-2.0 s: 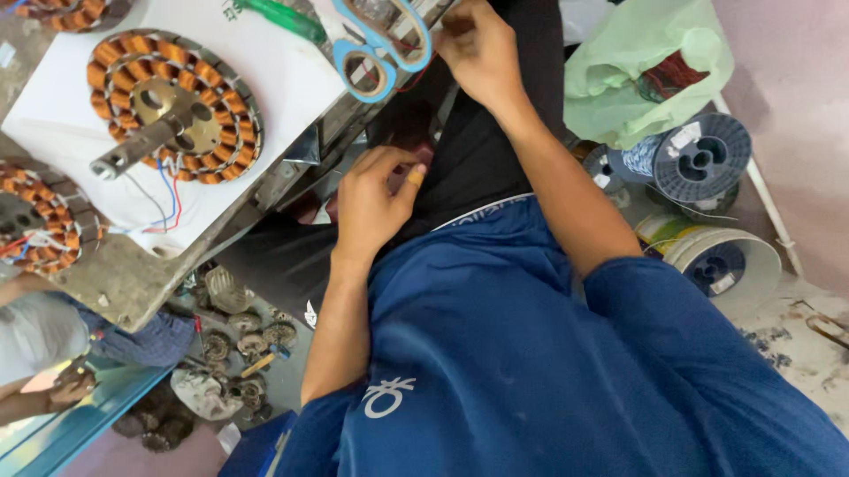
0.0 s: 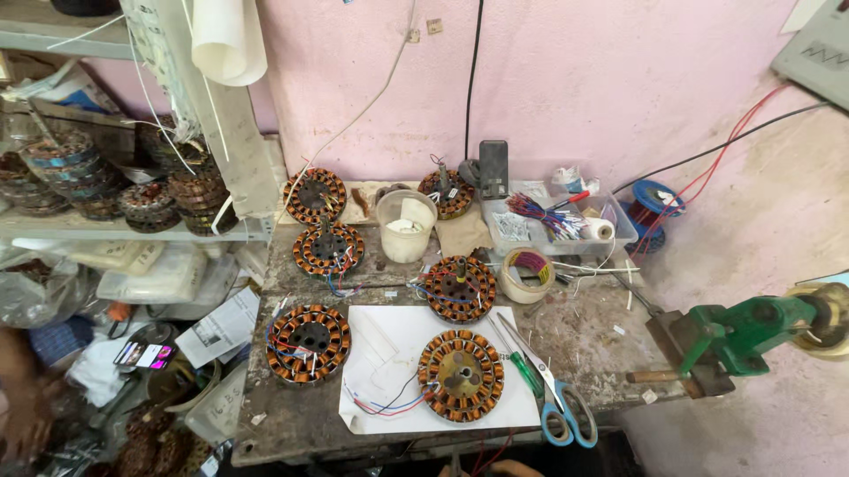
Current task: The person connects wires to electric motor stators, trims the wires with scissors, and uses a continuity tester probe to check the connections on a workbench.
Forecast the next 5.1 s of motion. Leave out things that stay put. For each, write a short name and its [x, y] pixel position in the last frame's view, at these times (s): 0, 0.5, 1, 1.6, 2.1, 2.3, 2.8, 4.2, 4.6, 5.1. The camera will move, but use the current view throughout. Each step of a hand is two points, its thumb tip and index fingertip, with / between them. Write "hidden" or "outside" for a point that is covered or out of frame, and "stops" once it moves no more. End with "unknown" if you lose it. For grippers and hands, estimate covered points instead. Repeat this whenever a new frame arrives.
long-nose pliers with blue and red handles: hidden hidden [398, 410] [421, 447] [363, 452] [353, 450] [317, 393] [320, 401] [319, 398] [320, 394]
red-handled tester probe: hidden hidden [424, 415] [444, 454] [472, 420] [445, 418] [398, 378] [407, 355] [456, 395] [457, 397]
left hand: [450, 419]/[445, 395] [452, 441]/[445, 414] [441, 438]/[425, 408] [445, 471]/[426, 429] outside/[379, 472] outside/[360, 476] [316, 406]/[323, 419] [318, 411]/[319, 440] [316, 409]/[316, 437] [312, 405]/[314, 437]

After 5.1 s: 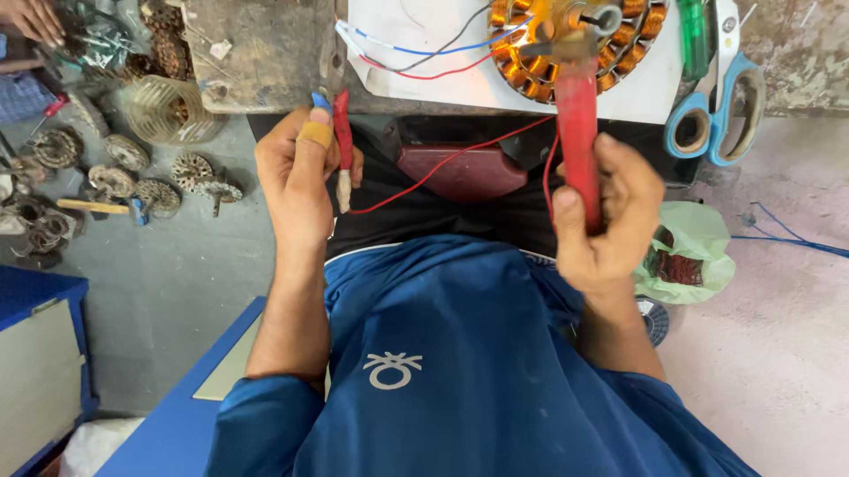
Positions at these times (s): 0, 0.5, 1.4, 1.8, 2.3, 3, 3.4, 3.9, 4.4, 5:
red-handled tester probe: [578, 139] [573, 143] [565, 142] [564, 143] [622, 185] [558, 144] [557, 143] [569, 156] [556, 150] [557, 145]
left hand: [317, 110]/[327, 158] [322, 106]/[332, 157] [328, 111]/[344, 153] stops
right hand: [564, 192]/[615, 152] [550, 185]/[598, 147] [540, 184]/[590, 144] [540, 185]/[590, 145] [564, 201]/[631, 188] [534, 179]/[581, 145] [534, 181]/[581, 147] [541, 187]/[594, 156] [533, 181]/[581, 150] [532, 180]/[579, 147]

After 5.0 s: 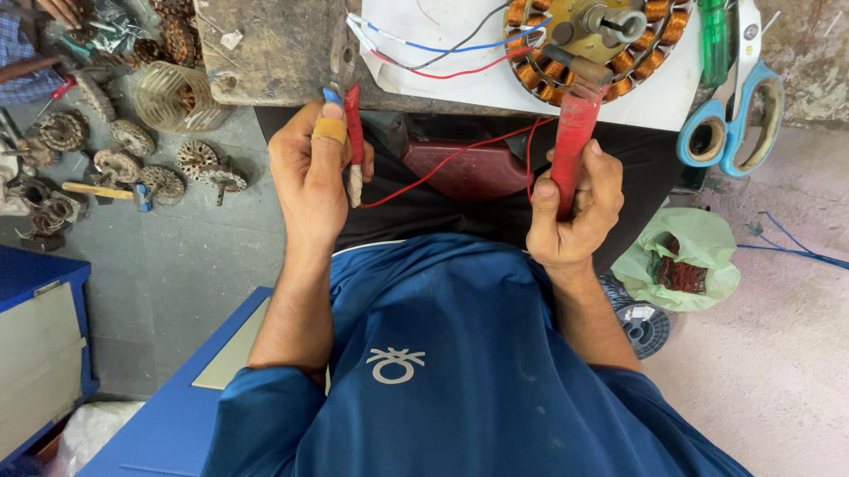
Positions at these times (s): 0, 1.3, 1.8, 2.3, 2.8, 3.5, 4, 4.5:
red-handled tester probe: [572, 143] [636, 104] [661, 93] [695, 73] [686, 61] [696, 58] [700, 56] [694, 59]
right hand: [544, 179]/[596, 146] [610, 163]/[668, 116] [668, 133]/[686, 56] [702, 119]/[714, 30] [701, 105]/[704, 23] [720, 109]/[726, 22] [720, 105]/[723, 20] [725, 105]/[731, 19]

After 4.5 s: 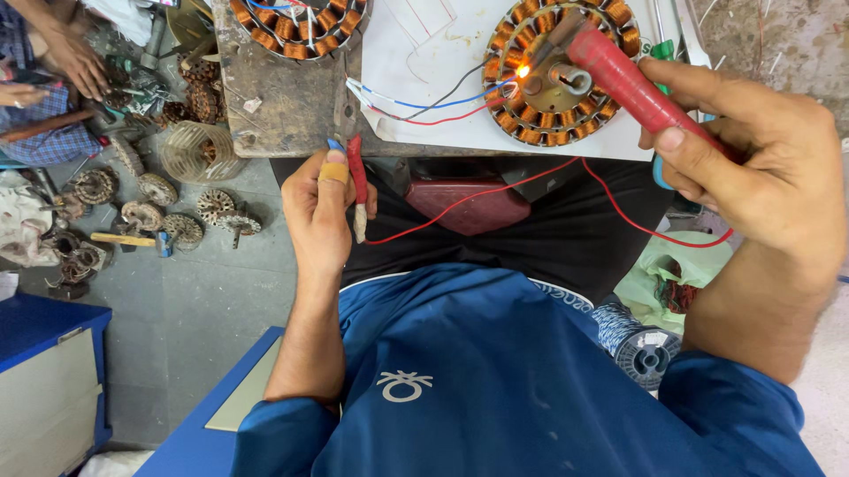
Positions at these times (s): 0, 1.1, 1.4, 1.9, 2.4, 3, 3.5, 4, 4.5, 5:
red-handled tester probe: [637, 97] [638, 98] [637, 97] [676, 80] [616, 85] [614, 83] [618, 80] [612, 82] [651, 72] [613, 85]
right hand: [667, 131]/[661, 65] [658, 135]/[652, 69] [660, 136]/[653, 70] [679, 122]/[712, 46] [628, 128]/[638, 59] [627, 127]/[638, 58] [632, 125]/[641, 58] [626, 125]/[634, 58] [653, 120]/[673, 43] [626, 130]/[636, 62]

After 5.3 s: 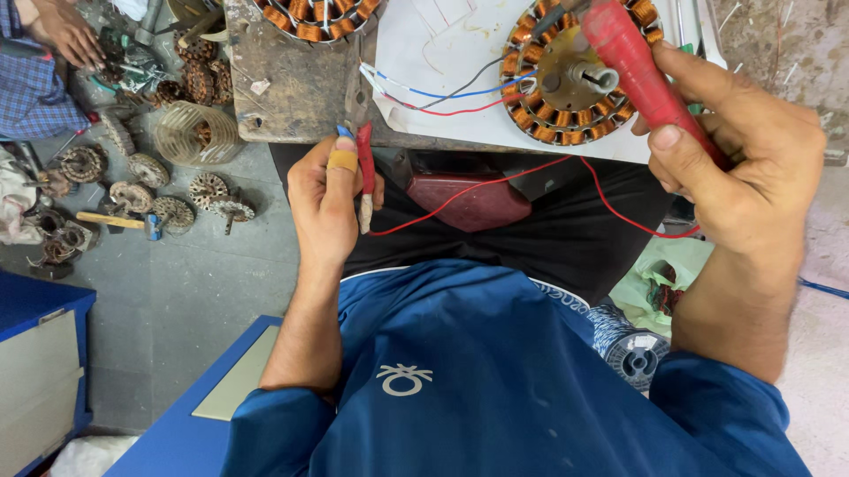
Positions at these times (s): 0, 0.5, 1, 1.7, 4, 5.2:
long-nose pliers with blue and red handles: [354, 123] [358, 127] [344, 141] [355, 230] [382, 225] [438, 200]
red-handled tester probe: [643, 80] [787, 180] [650, 221] [405, 251] [418, 252] [466, 223]
copper-wound stator with dark centre: hidden hidden hidden hidden outside [589, 58]
left hand: [344, 140]/[365, 174] [346, 143]/[362, 186] [326, 164]/[351, 204] [464, 272]/[408, 225] [459, 267]/[426, 248] [495, 253]/[447, 232]
right hand: [656, 127]/[672, 56] [795, 178]/[808, 112] [602, 259]/[638, 210] [470, 275]/[456, 244] outside [466, 253]/[473, 219]

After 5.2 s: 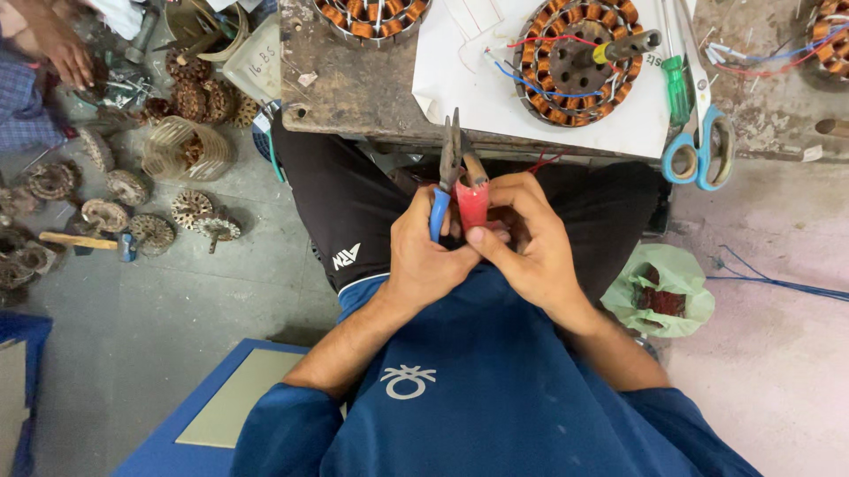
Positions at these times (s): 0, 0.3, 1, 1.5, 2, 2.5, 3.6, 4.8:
long-nose pliers with blue and red handles: [447, 183] [421, 157] [458, 130] [469, 130] [468, 129] [469, 127] [465, 114] [467, 119]
red-handled tester probe: [472, 201] [611, 138] [645, 132] [644, 135] [647, 139] [652, 140] [656, 159] [665, 157]
left hand: [496, 231]/[454, 212] [471, 202]/[433, 208] [468, 169]/[461, 178] [465, 157]/[468, 183] [461, 154]/[467, 183] [449, 148]/[469, 177] [445, 133]/[453, 173] [448, 133]/[451, 175]
right hand: [475, 226]/[480, 197] [583, 169]/[604, 139] [621, 156]/[633, 125] [623, 161]/[638, 120] [629, 165]/[650, 120] [632, 166]/[660, 120] [658, 183]/[682, 154] [685, 171]/[685, 140]

